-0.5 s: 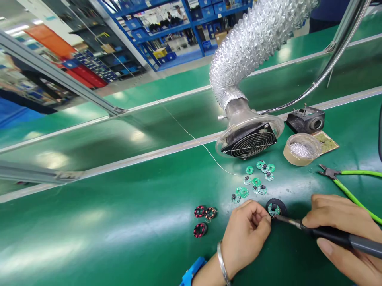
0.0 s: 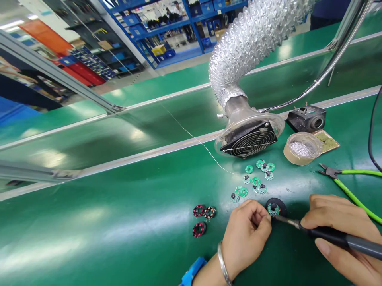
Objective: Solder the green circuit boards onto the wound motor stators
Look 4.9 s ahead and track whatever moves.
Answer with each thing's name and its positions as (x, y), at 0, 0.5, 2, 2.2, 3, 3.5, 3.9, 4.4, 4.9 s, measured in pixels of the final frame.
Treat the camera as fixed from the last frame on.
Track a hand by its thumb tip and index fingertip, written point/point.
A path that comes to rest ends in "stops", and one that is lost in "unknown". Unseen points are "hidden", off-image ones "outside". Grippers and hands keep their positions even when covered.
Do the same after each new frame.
soldering iron: (331, 235) (334, 233) (305, 229) (304, 232) (330, 245) (331, 244) (332, 247) (327, 252) (326, 226)
right hand: (318, 239)/(306, 237) (324, 238)/(310, 233) (289, 220)/(275, 218) (289, 222)/(273, 219) (320, 238)/(305, 238) (327, 243)/(311, 241) (318, 240)/(304, 240) (316, 242)/(300, 242) (307, 223)/(290, 212)

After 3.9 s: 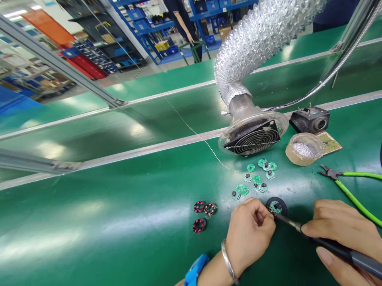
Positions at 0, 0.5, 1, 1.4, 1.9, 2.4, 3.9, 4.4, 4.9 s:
soldering iron: (333, 245) (328, 250) (327, 225) (303, 223) (306, 223) (306, 222) (304, 213) (315, 219) (316, 232)
stator with green circuit board: (276, 207) (275, 208) (275, 208) (276, 211) (279, 213) (277, 212) (272, 246) stops
copper-wound stator: (210, 209) (210, 209) (210, 209) (210, 209) (210, 209) (210, 209) (237, 211) (278, 211) (276, 210)
left hand: (266, 217)/(268, 225) (266, 217)/(268, 225) (266, 217)/(267, 225) (268, 218)/(269, 226) (269, 218)/(271, 218) (269, 216)/(269, 215) (237, 215)/(243, 204) (273, 220)/(278, 215) (261, 219)/(269, 229)
right hand: (320, 239)/(305, 238) (317, 240)/(301, 240) (308, 222)/(292, 210) (285, 214)/(272, 211) (291, 217)/(277, 213) (287, 216)/(276, 209) (290, 204)/(278, 202) (296, 209)/(287, 208) (293, 223)/(293, 231)

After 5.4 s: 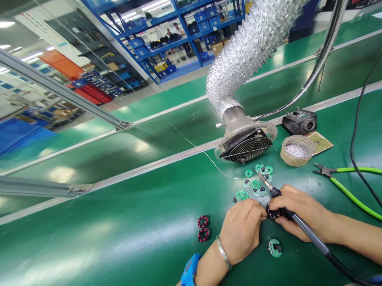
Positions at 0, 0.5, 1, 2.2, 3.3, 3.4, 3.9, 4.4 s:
soldering iron: (295, 218) (296, 219) (299, 214) (298, 223) (331, 200) (339, 202) (346, 211) (357, 221)
round green circuit board: hidden hidden hidden (271, 214) (293, 189) stops
solder wire: (202, 150) (202, 150) (202, 150) (202, 150) (198, 162) (200, 161) (203, 153) (221, 146)
left hand: (257, 215)/(265, 221) (269, 227)/(276, 234) (249, 205)/(255, 206) (256, 205)/(260, 211) (222, 176)/(226, 180) (220, 177)/(225, 181) (220, 172)/(219, 175) (262, 193)/(270, 195)
right hand: (282, 215)/(272, 214) (281, 215)/(273, 213) (287, 217)/(273, 208) (283, 215)/(270, 211) (315, 190)/(301, 187) (321, 193)/(311, 188) (324, 204)/(315, 195) (334, 210)/(321, 194)

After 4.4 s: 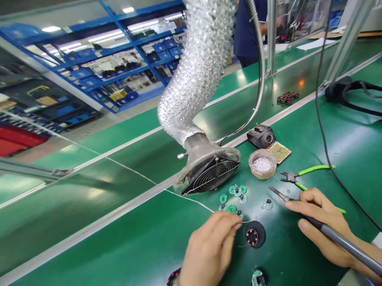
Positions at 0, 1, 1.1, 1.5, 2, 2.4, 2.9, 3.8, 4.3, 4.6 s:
soldering iron: (319, 226) (311, 231) (310, 231) (311, 230) (313, 230) (305, 198) (284, 215) (272, 247) (272, 248) (272, 251)
copper-wound stator: (252, 236) (252, 236) (252, 236) (252, 236) (252, 236) (252, 236) (252, 236) (252, 249) (251, 251) (251, 252)
round green circuit board: (269, 204) (269, 204) (269, 204) (269, 204) (269, 204) (269, 204) (264, 215) (254, 240) (252, 242) (253, 245)
solder wire: (170, 191) (180, 184) (180, 185) (183, 184) (183, 185) (142, 250) (127, 199) stops
left hand: (233, 224)/(242, 223) (246, 218)/(252, 214) (246, 217)/(251, 213) (246, 217)/(252, 212) (244, 217)/(249, 213) (182, 243)/(185, 236) (238, 252)/(243, 240) (248, 252)/(254, 259) (248, 254)/(252, 264) (248, 254)/(254, 263)
right hand: (302, 219)/(288, 206) (304, 231)/(291, 223) (302, 233)/(289, 224) (303, 233)/(289, 223) (306, 231)/(292, 221) (290, 190)/(279, 181) (275, 208)/(265, 214) (257, 254)/(236, 246) (257, 255)/(237, 249) (257, 255)/(235, 254)

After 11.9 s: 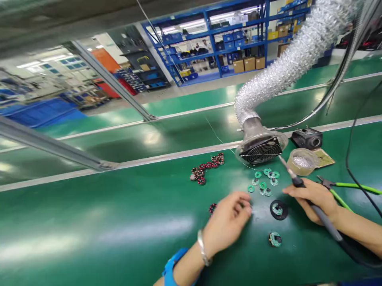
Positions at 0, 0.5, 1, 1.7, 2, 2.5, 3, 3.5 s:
soldering iron: (313, 207) (303, 215) (297, 221) (316, 218) (311, 216) (320, 219) (313, 216) (306, 219)
left hand: (243, 204)/(244, 199) (275, 214)/(273, 216) (275, 211)/(271, 216) (267, 214)/(273, 216) (269, 214)/(275, 215) (265, 215)/(272, 216) stops
right hand: (297, 196)/(289, 197) (287, 208)/(279, 208) (280, 214)/(271, 212) (300, 213)/(289, 204) (297, 210)/(286, 199) (317, 223)/(303, 212) (302, 219)/(291, 196) (297, 221)/(285, 197)

